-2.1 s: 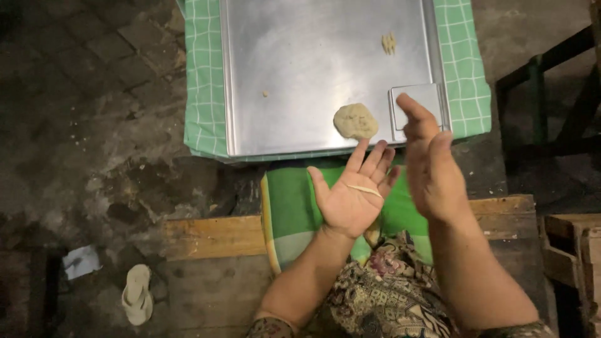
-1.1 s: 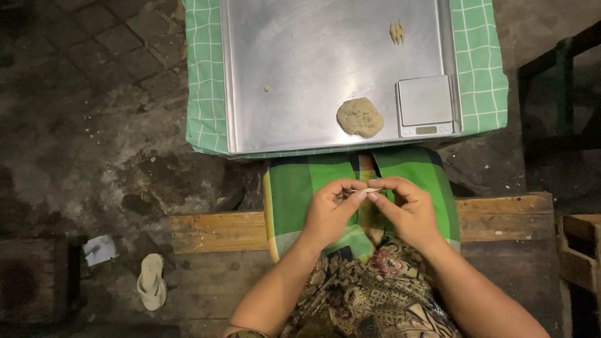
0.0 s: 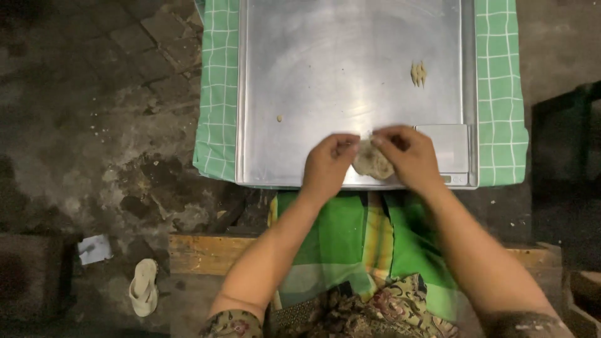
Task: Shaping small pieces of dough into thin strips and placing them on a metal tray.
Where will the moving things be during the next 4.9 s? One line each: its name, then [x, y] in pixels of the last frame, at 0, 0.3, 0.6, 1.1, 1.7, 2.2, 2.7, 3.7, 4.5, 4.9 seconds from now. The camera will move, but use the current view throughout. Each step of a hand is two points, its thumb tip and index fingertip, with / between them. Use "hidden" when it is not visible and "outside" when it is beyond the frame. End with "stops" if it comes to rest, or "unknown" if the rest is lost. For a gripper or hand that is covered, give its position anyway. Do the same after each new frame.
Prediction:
thin tapered dough strip: [364, 141] [346, 126] stops
small dough piece: [279, 118] [279, 118] [279, 121] [370, 248] [374, 264] hidden hidden [369, 262] hidden hidden
left hand: [353, 147]/[351, 136] [284, 125]/[278, 110] [278, 125]/[277, 122] [364, 236]/[367, 241] [323, 229]/[393, 197] [373, 280]/[403, 227] [393, 314]/[397, 228] [318, 237]/[382, 199] outside/[402, 250] [372, 331]/[394, 238]
right hand: [376, 142]/[380, 129] [436, 152]/[442, 139] [419, 193]/[421, 184] [372, 258]/[371, 251] [383, 269]/[383, 253] [381, 241]/[416, 239] [441, 323]/[476, 209] [359, 274]/[373, 252] [374, 239]/[432, 193] [439, 239]/[442, 203]

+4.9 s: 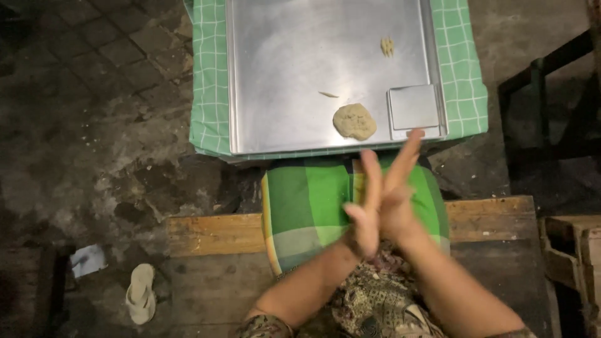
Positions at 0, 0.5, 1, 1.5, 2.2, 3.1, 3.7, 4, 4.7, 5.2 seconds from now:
small dough piece: hidden hidden [375, 196] [348, 200] hidden [361, 194] [352, 180] [361, 185] [363, 195] [366, 201]
left hand: [360, 229]/[373, 158] [330, 198]/[379, 157] [314, 185]/[375, 156] [303, 179]/[357, 140] [320, 201]/[364, 142] [314, 171]/[365, 154] [348, 182]/[348, 173] [350, 189]/[351, 181] [351, 193]/[350, 186] [357, 201]/[355, 193]
right hand: [413, 163]/[411, 129] [370, 165]/[408, 126] [432, 157]/[398, 130] [352, 204]/[355, 194] [366, 146]/[401, 93] [361, 198]/[360, 191] [355, 186]/[355, 177] [366, 192]/[369, 178] [372, 201]/[380, 173] [370, 207]/[375, 192]

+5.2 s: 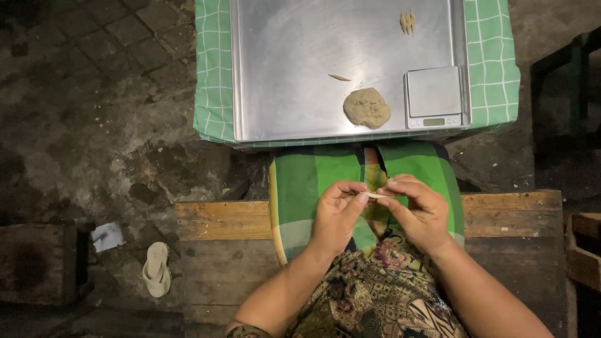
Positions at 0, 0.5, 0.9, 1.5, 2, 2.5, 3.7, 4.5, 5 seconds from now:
thin tapered dough strip: [339, 77] [339, 77] [339, 77] [339, 77] [339, 77] [339, 77] [341, 57] [373, 203] [381, 212]
small dough piece: [375, 195] [373, 199] [374, 198] [363, 99] [336, 68] [334, 71] [340, 51] [375, 202] [382, 211]
left hand: [365, 195]/[363, 186] [372, 203]/[371, 192] [368, 201]/[367, 190] [351, 184]/[353, 176] [363, 193]/[365, 183] [365, 194]/[367, 184] [361, 190]/[365, 184] [377, 210]/[376, 190] [380, 213]/[378, 201]
right hand: [378, 202]/[385, 187] [376, 205]/[376, 198] [375, 204]/[374, 195] [368, 101]/[370, 96] [348, 74]/[346, 70] [339, 73]/[340, 70] [345, 51]/[345, 48] [381, 209]/[379, 203] [389, 216]/[385, 209]

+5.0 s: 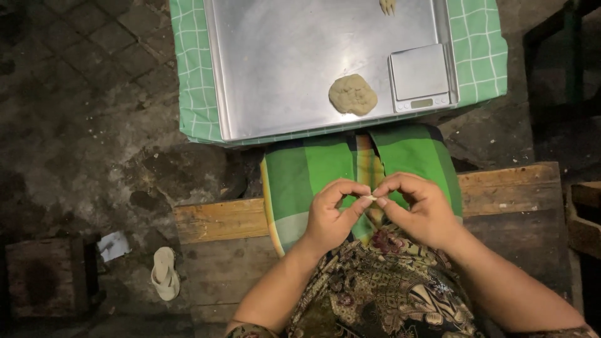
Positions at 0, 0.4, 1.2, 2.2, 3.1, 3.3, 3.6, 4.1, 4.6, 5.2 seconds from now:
left hand: [370, 199]/[367, 188] [366, 199]/[363, 189] [367, 200]/[368, 191] [360, 194]/[360, 187] [357, 191]/[359, 185] [359, 194]/[360, 186] [367, 198]/[366, 188] [366, 199]/[370, 188] stops
right hand: [380, 202]/[375, 195] [373, 208]/[371, 195] [373, 205]/[372, 194] [365, 203]/[367, 193] [369, 198]/[367, 189] [370, 199]/[370, 189] [372, 201]/[371, 191] [373, 199]/[372, 186] [375, 199]/[375, 183] [373, 199]/[375, 180]

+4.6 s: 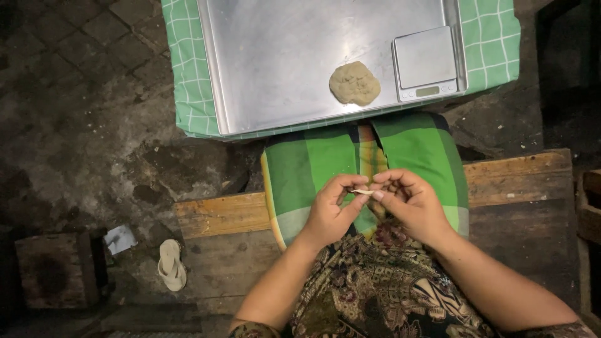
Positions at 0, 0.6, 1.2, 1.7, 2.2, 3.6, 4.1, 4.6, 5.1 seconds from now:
thin tapered dough strip: [363, 192] [363, 187] [367, 185] [373, 192] [376, 191] [376, 190] [375, 193] [377, 191] [378, 196]
small dough piece: [363, 192] [363, 186] [368, 184] [373, 192] [376, 191] [376, 190] [375, 193] [377, 191] [378, 196]
left hand: [366, 196]/[366, 179] [363, 195]/[361, 175] [368, 194]/[366, 176] [363, 188]/[360, 180] [362, 190]/[360, 184] [363, 192]/[361, 186] [367, 195]/[363, 186] [363, 193]/[366, 185] [371, 199]/[373, 193]

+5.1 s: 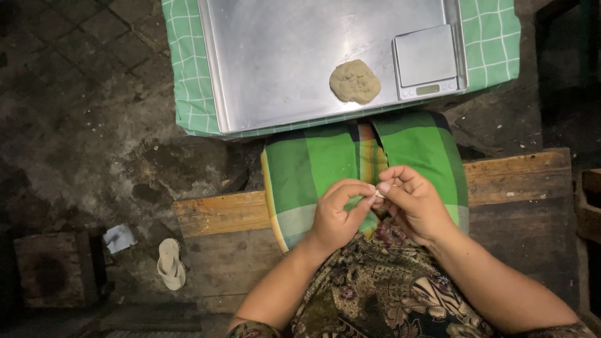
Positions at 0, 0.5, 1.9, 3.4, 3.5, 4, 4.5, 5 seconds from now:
thin tapered dough strip: [378, 193] [376, 192] [372, 194] [370, 196] [373, 196] [369, 197] [361, 196] [367, 199]
small dough piece: [378, 193] [376, 192] [372, 194] [370, 196] [373, 196] [369, 197] [361, 196] [367, 199]
left hand: [371, 196]/[373, 190] [368, 196]/[363, 185] [366, 197]/[366, 193] [367, 199]/[363, 192] [364, 199]/[362, 195] [364, 201]/[361, 196] [362, 198]/[354, 189] [367, 203]/[359, 190]
right hand: [381, 187]/[381, 176] [372, 199]/[374, 186] [376, 196]/[376, 188] [376, 200]/[377, 191] [378, 201]/[379, 188] [379, 200]/[377, 192] [374, 199]/[375, 192] [370, 225]/[378, 186]

